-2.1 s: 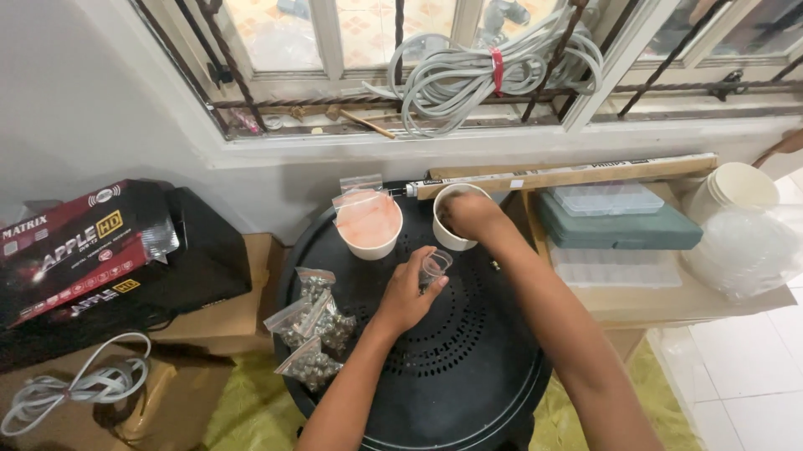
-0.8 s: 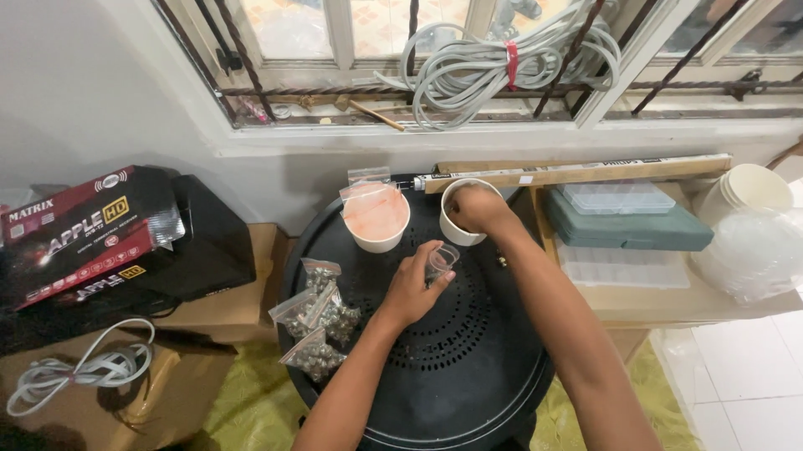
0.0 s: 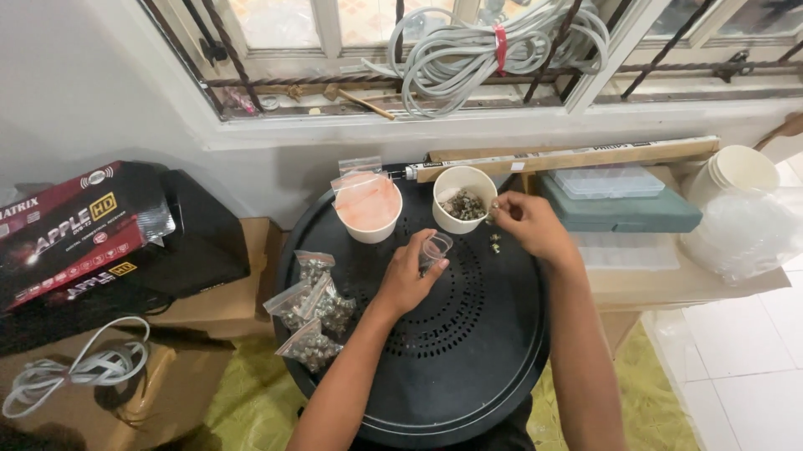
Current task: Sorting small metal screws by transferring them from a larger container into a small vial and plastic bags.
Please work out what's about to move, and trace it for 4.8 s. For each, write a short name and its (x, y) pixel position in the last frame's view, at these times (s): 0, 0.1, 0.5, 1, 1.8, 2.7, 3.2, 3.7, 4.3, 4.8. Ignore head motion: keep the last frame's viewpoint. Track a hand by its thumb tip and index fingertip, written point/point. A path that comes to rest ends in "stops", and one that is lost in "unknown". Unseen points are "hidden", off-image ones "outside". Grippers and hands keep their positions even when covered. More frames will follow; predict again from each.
pinch of small metal screws: (493, 210) (497, 228) (494, 239) (492, 242) (489, 247) hidden hidden hidden hidden hidden
small metal screw: hidden hidden hidden hidden hidden hidden (488, 235) (450, 267) stops
right hand: (492, 214)/(492, 213) (498, 223)/(496, 222) (495, 236)/(494, 233) (496, 237)/(495, 237) (503, 237)/(494, 233) (485, 246)/(491, 239) (485, 242)/(488, 232) (454, 273)/(449, 262) (500, 233)/(510, 221) (500, 238)/(506, 232)

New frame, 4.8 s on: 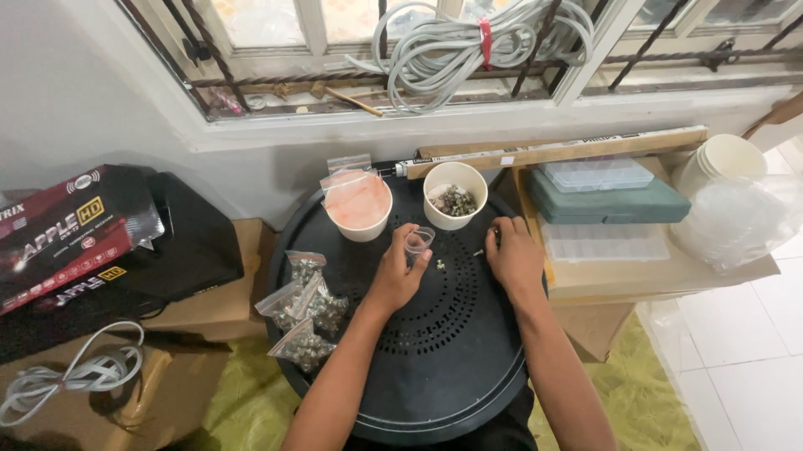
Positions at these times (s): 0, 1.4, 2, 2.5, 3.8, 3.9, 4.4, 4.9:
right hand: (491, 233)/(496, 228) (483, 241)/(497, 233) (497, 234)/(504, 227) (458, 247)/(457, 242) (475, 252)/(476, 247) (474, 250)/(476, 247) (446, 245)/(453, 244) (453, 254)/(450, 251)

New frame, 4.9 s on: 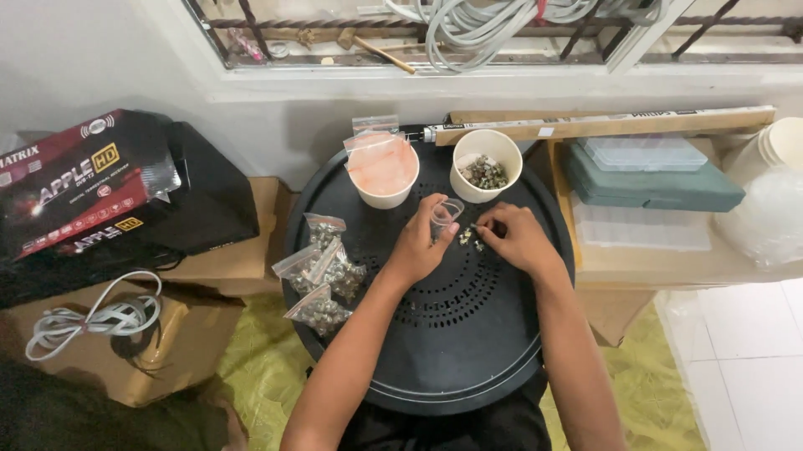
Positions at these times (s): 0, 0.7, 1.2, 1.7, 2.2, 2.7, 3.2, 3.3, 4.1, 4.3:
left hand: (457, 224)/(447, 200) (465, 239)/(447, 201) (461, 231)/(444, 207) (461, 235)/(445, 210) stops
right hand: (480, 229)/(477, 225) (471, 252)/(478, 243) (484, 239)/(484, 231) (464, 216)/(462, 209) (462, 220)/(459, 213) (478, 209)/(463, 199) (472, 246)/(467, 226) (470, 246)/(468, 231) (479, 219)/(474, 218) (479, 215)/(471, 208)

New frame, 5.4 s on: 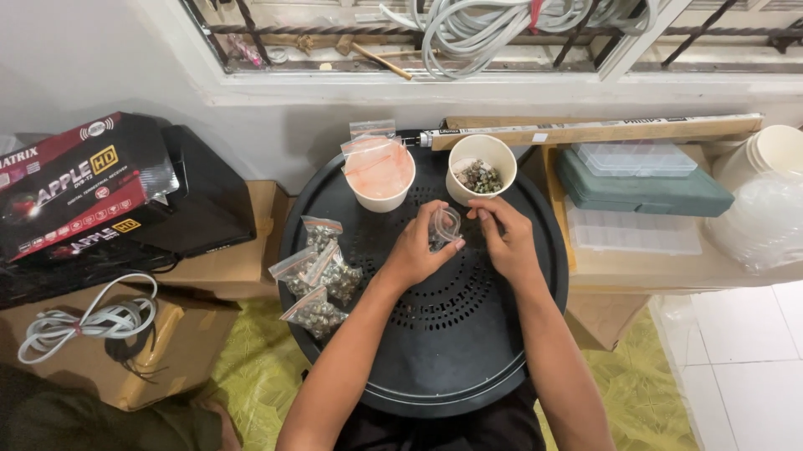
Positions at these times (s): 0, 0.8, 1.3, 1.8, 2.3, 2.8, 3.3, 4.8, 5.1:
right hand: (483, 209)/(468, 202) (464, 244)/(450, 231) (458, 244)/(456, 237) (463, 229)/(455, 225) (474, 215)/(463, 204) (472, 209)/(464, 198) (472, 217)/(474, 210) (461, 222)/(464, 213) (457, 224)/(447, 223)

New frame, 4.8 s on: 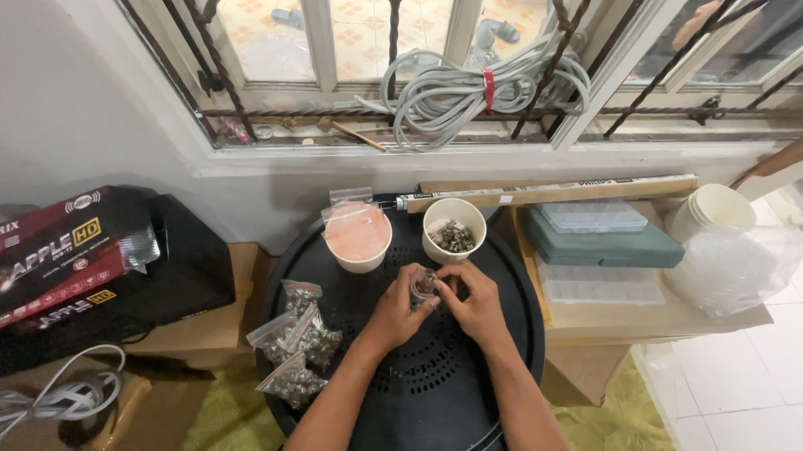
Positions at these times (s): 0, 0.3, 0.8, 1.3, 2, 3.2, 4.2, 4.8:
right hand: (436, 281)/(437, 273) (430, 284)/(421, 283) (455, 270)/(445, 272) (426, 306)/(431, 296) (431, 297)/(433, 296) (447, 273)/(446, 263) (442, 277)/(441, 268) (438, 283)/(434, 271)

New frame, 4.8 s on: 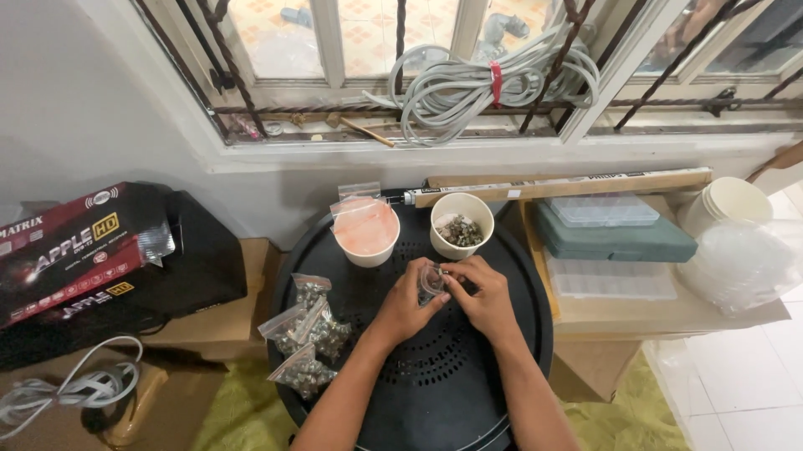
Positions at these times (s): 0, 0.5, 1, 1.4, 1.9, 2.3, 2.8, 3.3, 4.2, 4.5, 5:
pinch of small metal screws: hidden hidden hidden hidden hidden hidden hidden hidden hidden (473, 215) (490, 269)
right hand: (444, 277)/(440, 265) (459, 267)/(443, 261) (453, 271)/(440, 267) (459, 266)/(450, 260) (470, 221)/(473, 222) (443, 227)/(450, 228) (447, 227)/(453, 228) (452, 220)/(456, 224) (463, 226)/(464, 223) (474, 217)/(474, 219) (498, 274)/(496, 272)

